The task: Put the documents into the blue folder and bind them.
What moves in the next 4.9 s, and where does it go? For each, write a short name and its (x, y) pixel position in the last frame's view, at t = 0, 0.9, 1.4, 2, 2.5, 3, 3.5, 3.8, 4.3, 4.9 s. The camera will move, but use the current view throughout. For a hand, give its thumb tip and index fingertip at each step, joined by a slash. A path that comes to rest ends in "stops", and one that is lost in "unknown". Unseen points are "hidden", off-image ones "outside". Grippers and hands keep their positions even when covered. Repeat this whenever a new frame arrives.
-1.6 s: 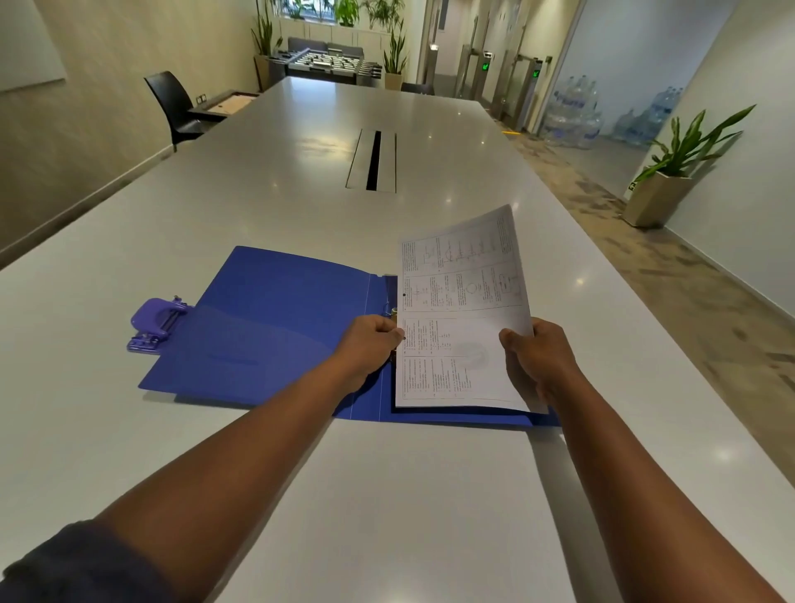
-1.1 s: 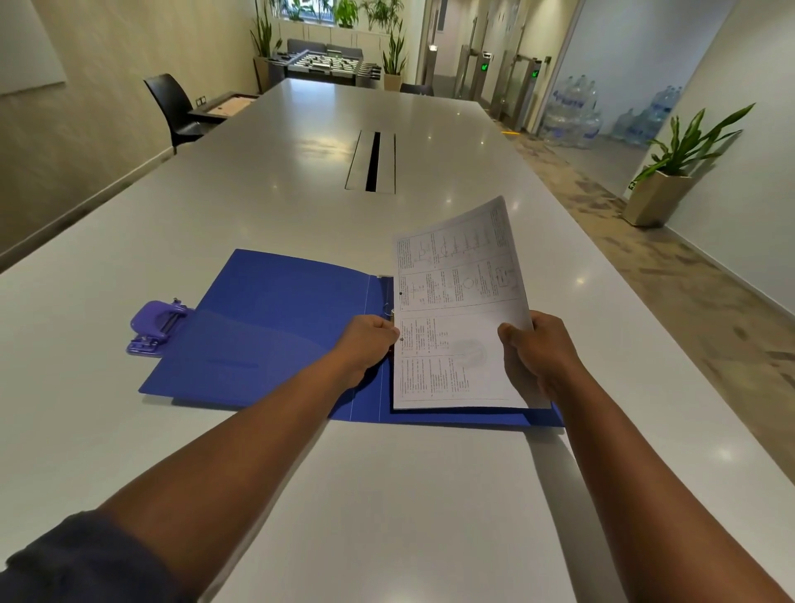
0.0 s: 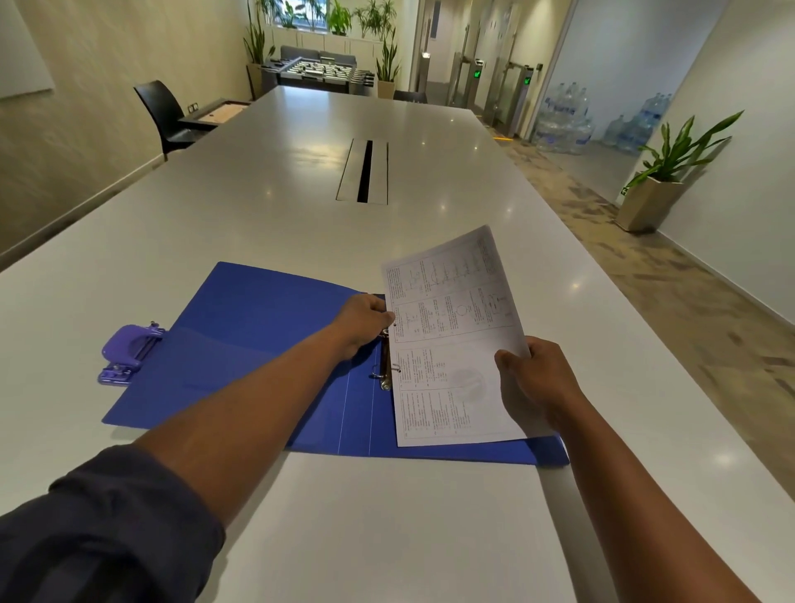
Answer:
blue ring binder: (342, 370) (342, 370) (342, 370) (342, 370) (353, 372) (357, 373) (359, 373) (359, 374) (360, 375) (393, 363)
stack of printed documents: (455, 344) (455, 342) (456, 362) (451, 372) (459, 373) (459, 373) (459, 373) (459, 373) (462, 373) (483, 341)
left hand: (390, 316)/(393, 317) (396, 320)/(389, 316) (388, 328)/(387, 309) (406, 375)/(398, 348) (382, 376)/(378, 373) (378, 378)/(372, 381) (373, 381)/(377, 381) (388, 384)/(376, 381) (394, 389)/(393, 363) (434, 360)/(425, 346)
right hand: (504, 351)/(499, 346) (508, 351)/(501, 347) (501, 375)/(496, 365) (494, 373)/(512, 348) (400, 374)/(403, 356) (405, 373)/(400, 384) (405, 381)/(399, 392) (401, 376)/(394, 382) (403, 384)/(399, 398) (474, 374)/(483, 384)

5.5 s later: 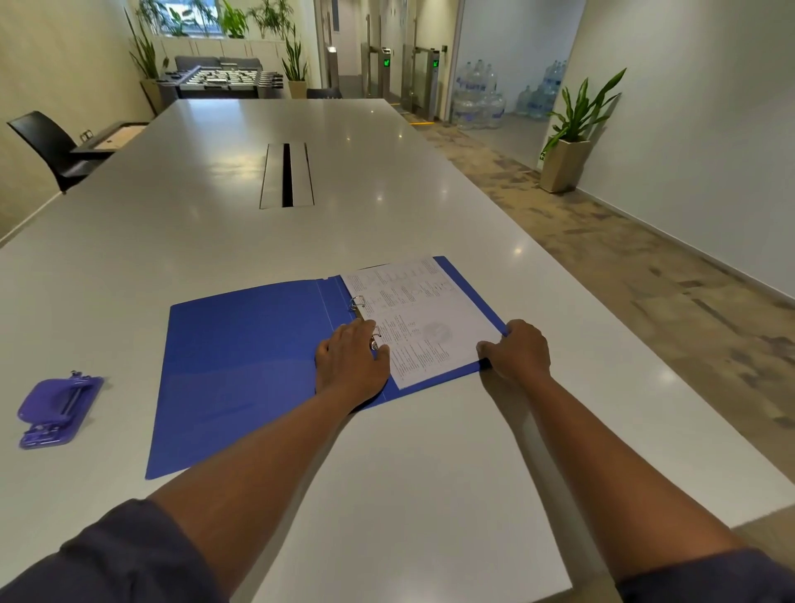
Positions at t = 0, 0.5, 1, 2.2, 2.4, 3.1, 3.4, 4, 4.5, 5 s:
stack of printed documents: (422, 318) (422, 316) (420, 315) (405, 310) (403, 311) (395, 313) (392, 313) (389, 315) stops
left hand: (382, 343)/(371, 325) (382, 344)/(371, 325) (382, 343)/(370, 323) (390, 301)/(403, 308) (386, 307)/(393, 312) (341, 297)/(335, 321) (327, 305)/(304, 295) (325, 322)/(329, 293) (341, 297)/(341, 313) (320, 300)/(318, 312)
right hand: (479, 347)/(500, 342) (493, 337)/(500, 336) (487, 321)/(488, 330) (415, 341)/(427, 343) (413, 333)/(436, 336) (429, 302)/(442, 316) (436, 297)/(429, 304) (417, 303)/(405, 300) (365, 343)/(363, 334) (424, 311)/(425, 316)

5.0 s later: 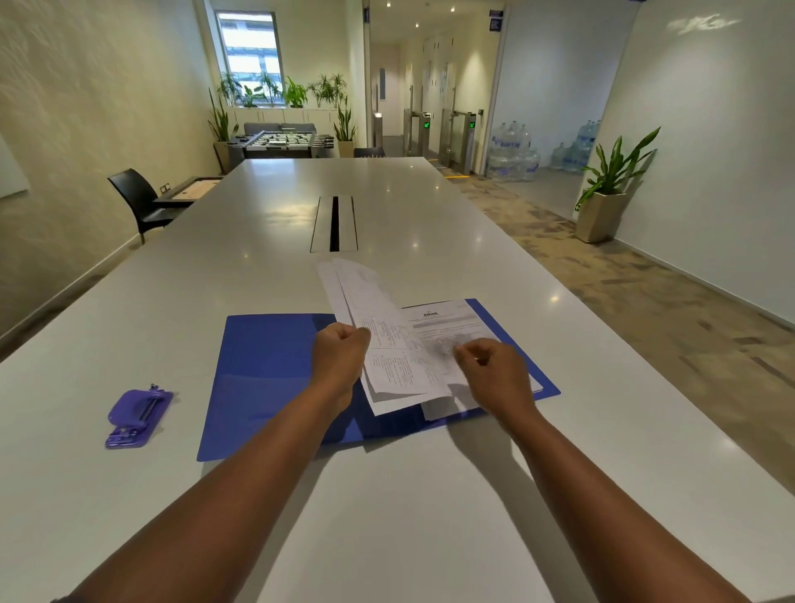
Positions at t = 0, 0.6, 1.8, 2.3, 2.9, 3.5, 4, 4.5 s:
stack of printed documents: (420, 349) (423, 351) (420, 345) (420, 346) (422, 349) (416, 344) (393, 334) (395, 333)
left hand: (363, 333)/(361, 342) (371, 329)/(367, 346) (378, 307)/(377, 342) (380, 330)/(376, 341) (377, 331)/(375, 340) (376, 330)/(362, 321) (386, 330)/(391, 332) (397, 327)/(397, 330)
right hand: (456, 347)/(457, 351) (500, 389)/(530, 383) (419, 342)/(416, 349) (461, 349)/(464, 351) (494, 390)/(527, 378) (486, 325)/(487, 315) (408, 358)/(403, 352) (422, 354)/(430, 348)

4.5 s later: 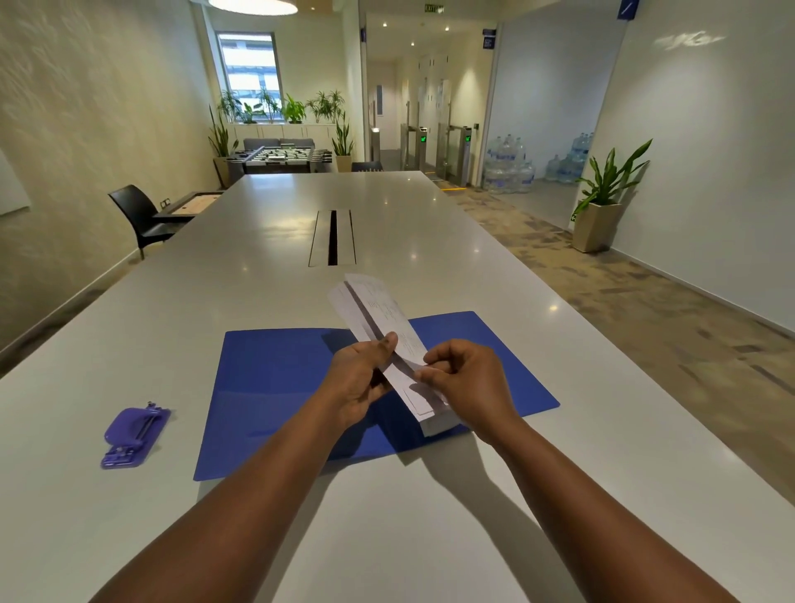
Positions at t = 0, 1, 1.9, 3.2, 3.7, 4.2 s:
stack of printed documents: (393, 348) (394, 348) (394, 347) (397, 349) (418, 351) (414, 361)
left hand: (395, 342)/(395, 344) (380, 342)/(385, 343) (383, 340)/(389, 345) (389, 356)/(390, 353) (367, 331)/(362, 353) (325, 336)/(335, 346)
right hand: (420, 368)/(427, 362) (418, 378)/(415, 382) (417, 370)/(413, 371) (405, 382)/(423, 341) (495, 346)/(487, 353) (512, 373)/(508, 365)

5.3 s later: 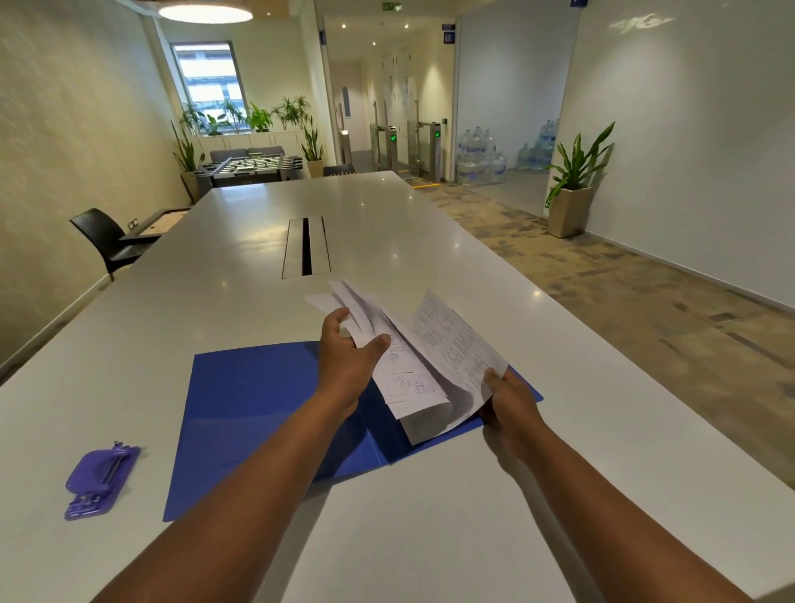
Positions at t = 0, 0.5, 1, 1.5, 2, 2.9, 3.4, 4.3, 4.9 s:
blue ring binder: (345, 408) (345, 408) (345, 408) (348, 409) (353, 406) (354, 399) (353, 398) (350, 392) (367, 390)
stack of printed documents: (419, 364) (423, 366) (432, 380) (434, 376) (434, 367) (428, 376) (429, 384) (393, 417) (393, 417)
left hand: (389, 336)/(351, 310) (384, 351)/(354, 312) (408, 400)/(396, 372) (417, 415)/(388, 381) (392, 421)/(385, 379) (387, 415)/(384, 382) (356, 401)/(342, 375) (202, 375)/(198, 375) (270, 284)/(278, 270)
right hand: (486, 371)/(479, 369) (483, 369)/(473, 370) (502, 359)/(485, 364) (498, 387)/(506, 384) (515, 384)/(511, 368) (503, 383)/(499, 376) (498, 390)/(503, 379) (489, 398)/(506, 383) (467, 403)/(486, 385)

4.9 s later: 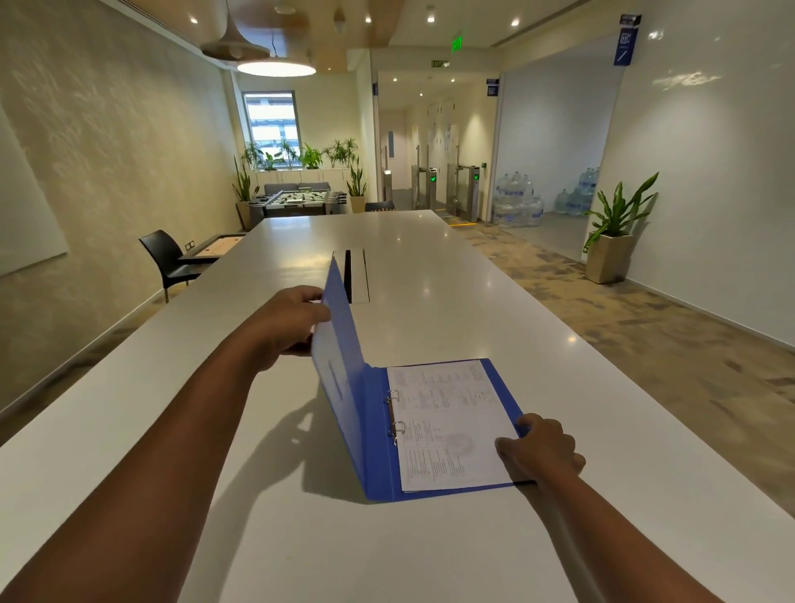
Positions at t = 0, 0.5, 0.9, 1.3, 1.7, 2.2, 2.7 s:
blue ring binder: (404, 416) (434, 409) (442, 416) (436, 427) (405, 428) (400, 422) (401, 419)
left hand: (327, 310)/(333, 297) (408, 361)/(396, 355) (408, 426)/(392, 406) (412, 444)/(390, 408) (379, 444)/(362, 407) (384, 424)/(368, 394) (389, 415)/(375, 387)
right hand: (499, 442)/(519, 426) (492, 408)/(500, 435) (528, 377)/(516, 411) (473, 434)/(499, 422) (429, 449)/(456, 430) (417, 424)/(446, 401) (408, 411)/(431, 379)

